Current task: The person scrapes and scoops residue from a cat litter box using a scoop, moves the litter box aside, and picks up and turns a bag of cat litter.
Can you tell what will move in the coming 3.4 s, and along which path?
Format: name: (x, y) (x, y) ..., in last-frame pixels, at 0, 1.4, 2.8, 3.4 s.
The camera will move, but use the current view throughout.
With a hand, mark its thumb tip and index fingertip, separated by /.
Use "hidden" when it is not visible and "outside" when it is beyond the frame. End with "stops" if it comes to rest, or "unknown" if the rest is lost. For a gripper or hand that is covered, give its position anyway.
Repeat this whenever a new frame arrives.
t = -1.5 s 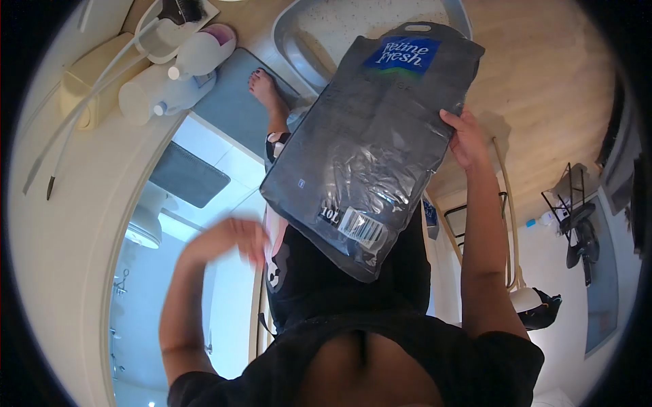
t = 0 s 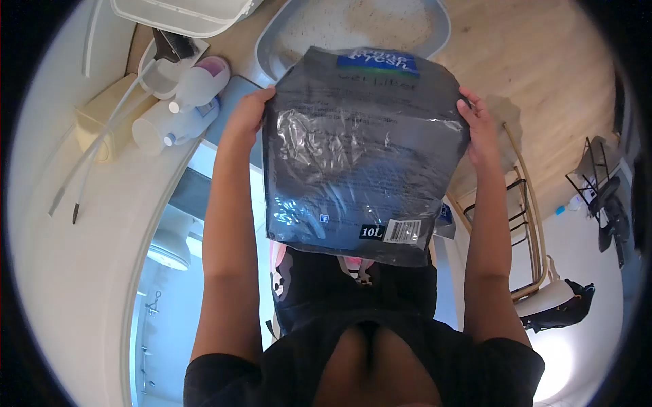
gray Feline Fresh cat litter bag: (362, 153) (412, 182) hidden hidden
left hand: (272, 88)/(280, 95) (359, 192)/(350, 171) unknown
right hand: (459, 100)/(461, 88) (464, 209)/(460, 202) (554, 401)/(584, 364) outside

